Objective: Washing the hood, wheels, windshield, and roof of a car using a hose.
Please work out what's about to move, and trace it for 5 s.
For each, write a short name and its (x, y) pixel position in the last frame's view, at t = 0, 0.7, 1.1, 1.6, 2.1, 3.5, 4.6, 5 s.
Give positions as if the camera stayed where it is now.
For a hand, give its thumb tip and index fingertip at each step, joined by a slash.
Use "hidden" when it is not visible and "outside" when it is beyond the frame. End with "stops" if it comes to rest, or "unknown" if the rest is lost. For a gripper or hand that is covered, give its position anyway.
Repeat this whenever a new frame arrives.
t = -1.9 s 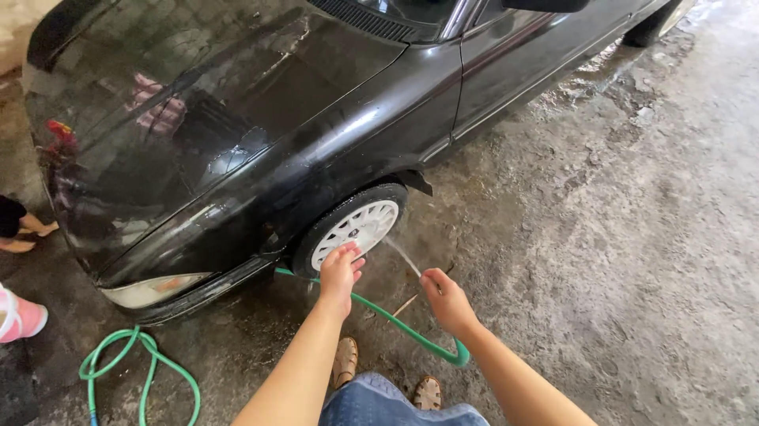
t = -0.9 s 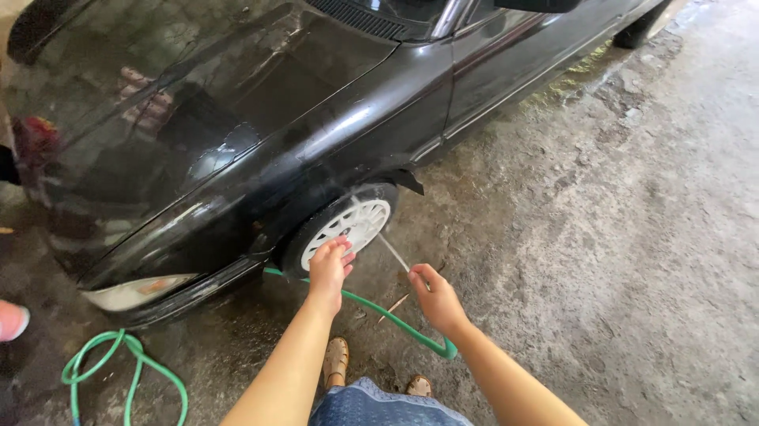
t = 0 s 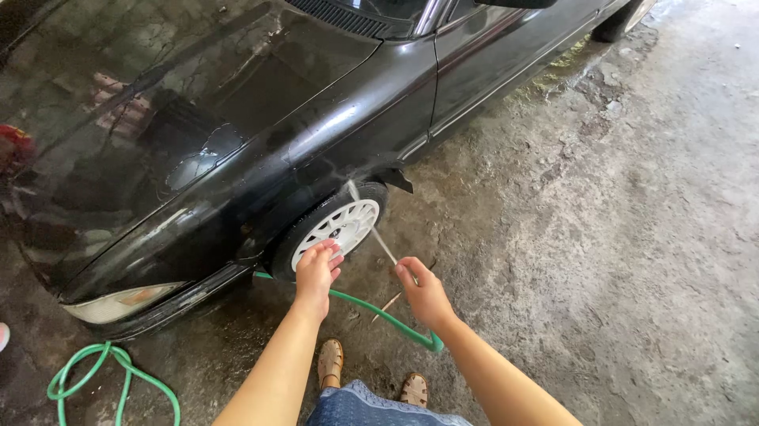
green garden hose: (397, 324) (398, 330) (402, 331) (403, 336) (405, 337) (355, 233) (360, 81) (430, 77)
left hand: (327, 250)/(333, 241) (318, 255)/(324, 246) (318, 258)/(324, 248) (319, 258)/(325, 249) (320, 256)/(326, 247) (304, 158)/(312, 148) (348, 103)/(371, 124) (408, 154)/(406, 183)
right hand: (400, 267)/(400, 269) (395, 295)/(395, 294) (403, 301)/(402, 297) (410, 307)/(411, 305) (413, 291)/(414, 289) (336, 113)/(332, 120) outside outside

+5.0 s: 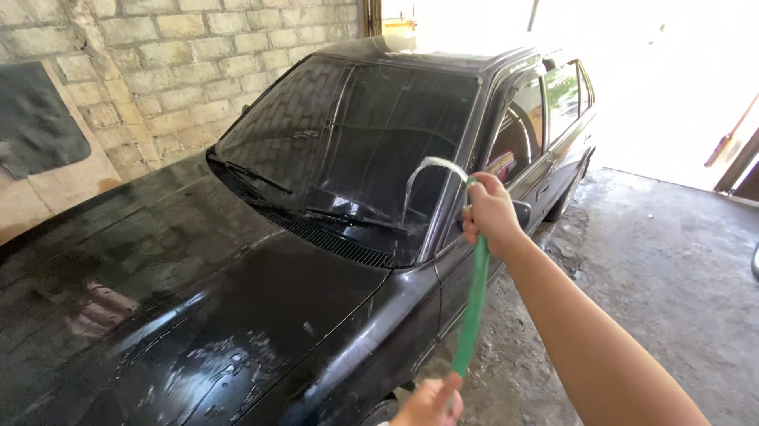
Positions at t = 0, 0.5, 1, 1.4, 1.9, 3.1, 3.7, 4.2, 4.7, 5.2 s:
green garden hose: (472, 314) (427, 402) outside outside outside outside outside outside (585, 357) (656, 312)
left hand: (455, 384)/(453, 413) (394, 364)/(403, 371) (232, 420)/(243, 419) outside (301, 403)/(307, 403) outside (375, 367)/(382, 366) (432, 333)/(438, 332) (485, 274)/(489, 273) (518, 237)/(521, 235)
right hand: (470, 187)/(467, 179) (390, 301)/(388, 300) (266, 420)/(263, 415) outside (351, 407)/(349, 400) outside (468, 354)/(467, 344) (499, 330)/(497, 321) (568, 251)/(558, 245) (626, 187)/(614, 170)

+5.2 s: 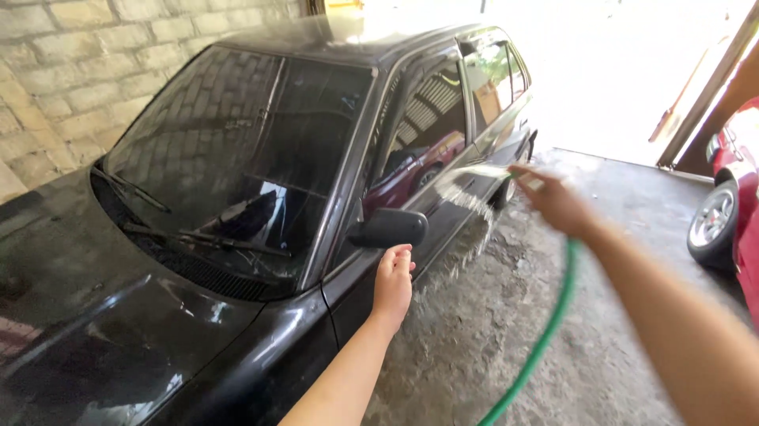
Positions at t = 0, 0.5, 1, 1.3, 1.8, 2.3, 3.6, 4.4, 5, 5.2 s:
green garden hose: (547, 335) (429, 337) (381, 333) (373, 336) (366, 340) (350, 335) (351, 301) (350, 296) (304, 323) (289, 317)
black windshield wiper: (223, 244) (223, 244) (223, 244) (223, 244) (223, 244) (223, 244) (223, 244) (214, 225) (164, 221) (141, 212)
left hand: (405, 252)/(412, 248) (353, 245)/(361, 239) (295, 238)/(295, 231) (280, 244)/(281, 238) (277, 252)/(277, 247) (262, 253)/(262, 247) (286, 250)/(287, 237) (284, 263)/(291, 253) (164, 226)/(170, 213) (131, 211)/(132, 202)
right hand: (522, 190)/(512, 168) (396, 241)/(396, 231) (340, 245)/(341, 237) (321, 261)/(323, 255) (300, 275)/(302, 270) (300, 248)/(301, 240) (315, 228)/(314, 226) (317, 233)/(315, 232) (269, 240)/(269, 237) (255, 233)/(255, 230)

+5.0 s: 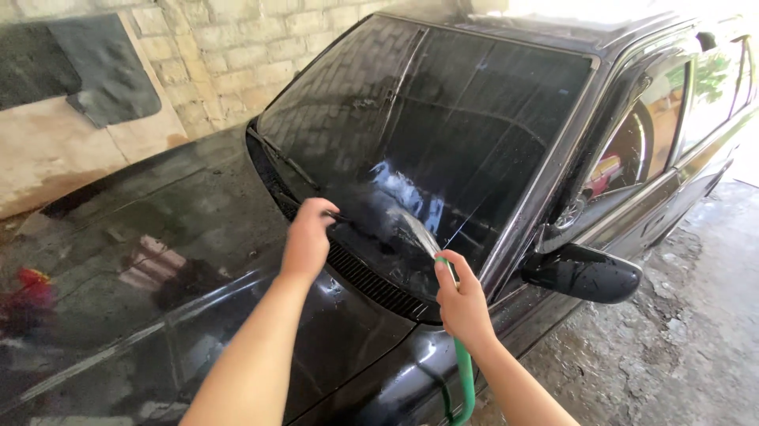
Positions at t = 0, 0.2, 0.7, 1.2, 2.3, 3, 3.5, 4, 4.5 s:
green garden hose: (466, 379) (452, 367) (436, 335) (415, 327) (428, 288) (391, 283) (394, 270) (379, 259) (382, 211)
black windshield wiper: (338, 221) (314, 205) (231, 162) (264, 175) (197, 134) (193, 121) (183, 115) (173, 135) (173, 135)
left hand: (325, 221)/(335, 208) (298, 199)/(302, 190) (183, 142)/(176, 129) (250, 162)/(242, 151) (139, 104)/(124, 83) (213, 116)/(151, 99) (204, 114)/(146, 102) (314, 191)/(309, 185) (350, 201)/(340, 199)
right hand: (437, 264)/(432, 258) (425, 254)/(421, 248) (409, 231)/(405, 226) (386, 227)/(382, 222) (405, 208)/(403, 206) (375, 190)/(381, 186) (382, 187)/(387, 185) (360, 190)/(361, 191) (375, 208)/(376, 208)

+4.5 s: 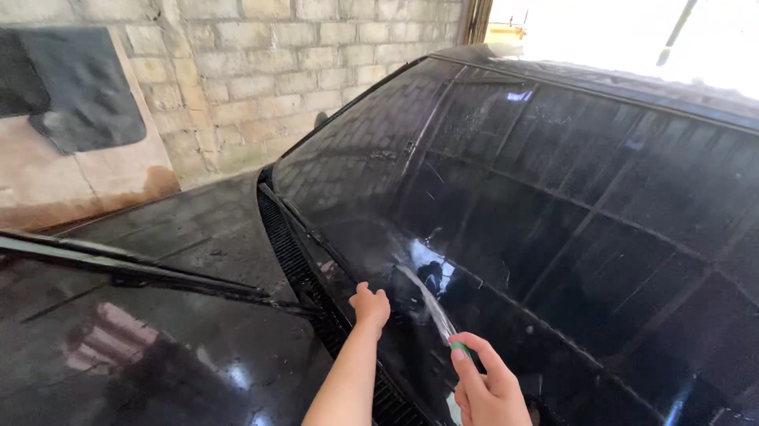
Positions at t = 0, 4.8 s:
black windshield wiper: (318, 243) (202, 121)
left hand: (381, 291)/(366, 284) (96, 63)/(119, 81)

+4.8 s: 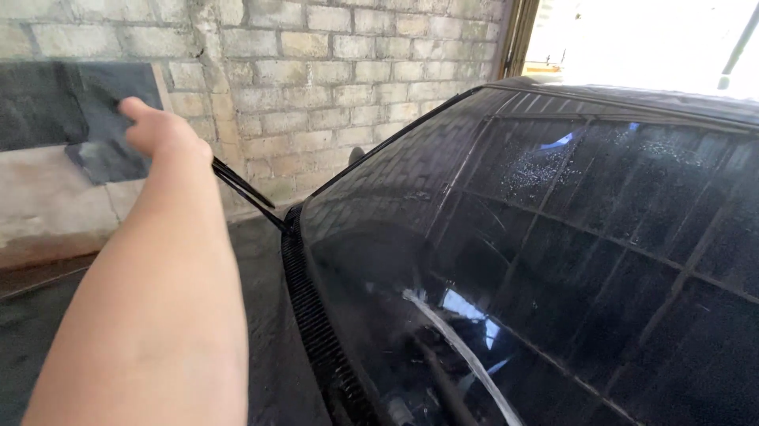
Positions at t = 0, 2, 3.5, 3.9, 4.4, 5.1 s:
black windshield wiper: (219, 169) (145, 166) stops
left hand: (114, 103)/(140, 121) (406, 296)/(418, 298) outside outside outside outside

